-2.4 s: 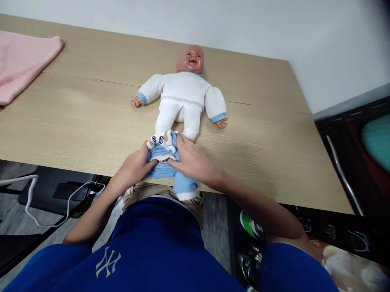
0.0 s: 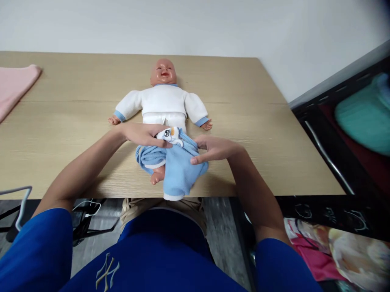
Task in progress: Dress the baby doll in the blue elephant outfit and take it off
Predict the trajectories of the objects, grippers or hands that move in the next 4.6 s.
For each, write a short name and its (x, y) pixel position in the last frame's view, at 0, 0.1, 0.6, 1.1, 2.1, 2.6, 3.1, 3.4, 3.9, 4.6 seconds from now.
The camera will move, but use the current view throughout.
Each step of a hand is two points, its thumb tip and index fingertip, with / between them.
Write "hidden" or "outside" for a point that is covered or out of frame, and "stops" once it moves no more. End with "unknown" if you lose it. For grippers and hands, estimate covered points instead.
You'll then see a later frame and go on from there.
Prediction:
blue elephant overalls: (173, 157) (174, 157) (173, 157) (172, 152) (177, 164) (175, 163) (173, 154) (173, 154) (169, 148) (168, 137)
left hand: (174, 153)/(176, 149) (173, 157)/(174, 154) (174, 157)/(170, 158) (170, 159)/(171, 155) (171, 167)/(172, 151) (175, 165)/(178, 147) (179, 163)/(178, 153) (179, 160)/(170, 145) (149, 147)/(146, 143) (151, 130)/(146, 131)
right hand: (187, 163)/(189, 157) (193, 159)/(193, 158) (199, 179)/(184, 168) (190, 165)/(178, 161) (185, 168)/(185, 161) (184, 169)/(192, 155) (190, 159)/(189, 154) (193, 155)/(192, 149) (186, 135)/(188, 136) (182, 124)/(181, 128)

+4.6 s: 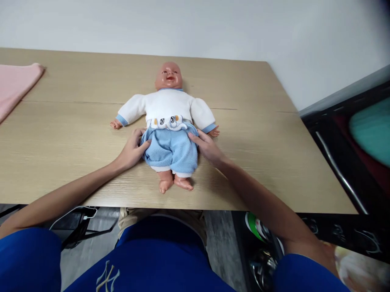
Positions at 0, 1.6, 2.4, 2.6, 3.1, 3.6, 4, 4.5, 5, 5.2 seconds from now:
baby doll in white top: (168, 107) (172, 111) (171, 111) (173, 112) (173, 115) (173, 116) (174, 116) (171, 117) (169, 114) (168, 113)
blue elephant overalls: (171, 144) (169, 134) (170, 136) (172, 138) (173, 140) (173, 141) (172, 140) (172, 143) (171, 142) (170, 141)
left hand: (154, 137)/(149, 136) (150, 105)/(153, 114) (147, 110)/(144, 115) (147, 112)/(147, 116) (147, 110)/(146, 117) (147, 111)/(146, 114) (145, 110)/(144, 114) (142, 119)/(140, 120) (135, 117)/(131, 114) (133, 116)/(132, 112)
right hand: (186, 132)/(184, 134) (191, 115)/(188, 113) (196, 114)/(190, 119) (199, 113)/(193, 120) (202, 113)/(194, 117) (195, 110)/(198, 103) (140, 113)/(133, 104) (141, 100)/(135, 92) (149, 110)/(158, 111) (150, 114)/(156, 113)

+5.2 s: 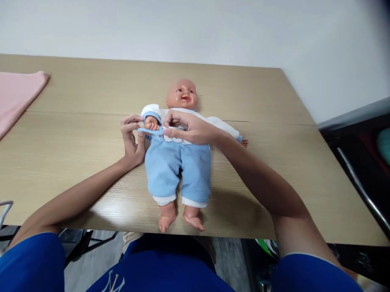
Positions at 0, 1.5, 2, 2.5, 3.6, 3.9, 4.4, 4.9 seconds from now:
left hand: (141, 134)/(140, 129) (151, 103)/(149, 113) unknown
right hand: (161, 136)/(167, 132) (163, 118)/(169, 114) (170, 113)/(176, 111) (175, 108)/(183, 110) (185, 123)/(189, 121) (205, 123)/(214, 124) (230, 144)/(244, 129) (214, 130)/(228, 109)

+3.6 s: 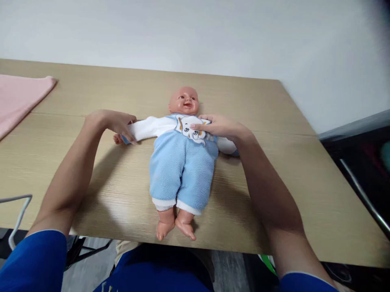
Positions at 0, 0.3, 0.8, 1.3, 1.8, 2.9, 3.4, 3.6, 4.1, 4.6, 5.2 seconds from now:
left hand: (136, 145)/(135, 135) (137, 136)/(135, 120) (208, 132)/(209, 128) (226, 138)/(222, 134) (222, 125)/(214, 124) (212, 120)/(209, 117) (210, 112)/(208, 110) (207, 114)/(210, 107) (203, 117)/(204, 115) (223, 144)/(215, 137) (215, 140)/(224, 132)
right hand: (186, 128)/(189, 126) (205, 129)/(214, 130) (231, 151)/(244, 136) (214, 136)/(228, 116) (227, 133)/(215, 137) unknown

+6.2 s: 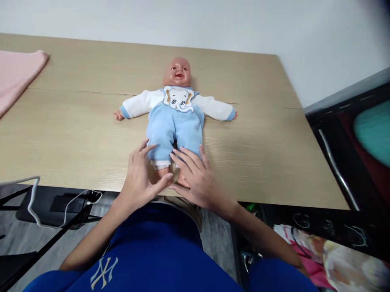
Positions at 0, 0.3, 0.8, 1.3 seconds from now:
left hand: (170, 174)/(156, 145) (165, 188)/(154, 155) (156, 184)/(152, 163) (175, 176)/(185, 163)
right hand: (167, 186)/(164, 156) (163, 184)/(162, 160) (179, 183)/(202, 156) (181, 182)/(193, 164)

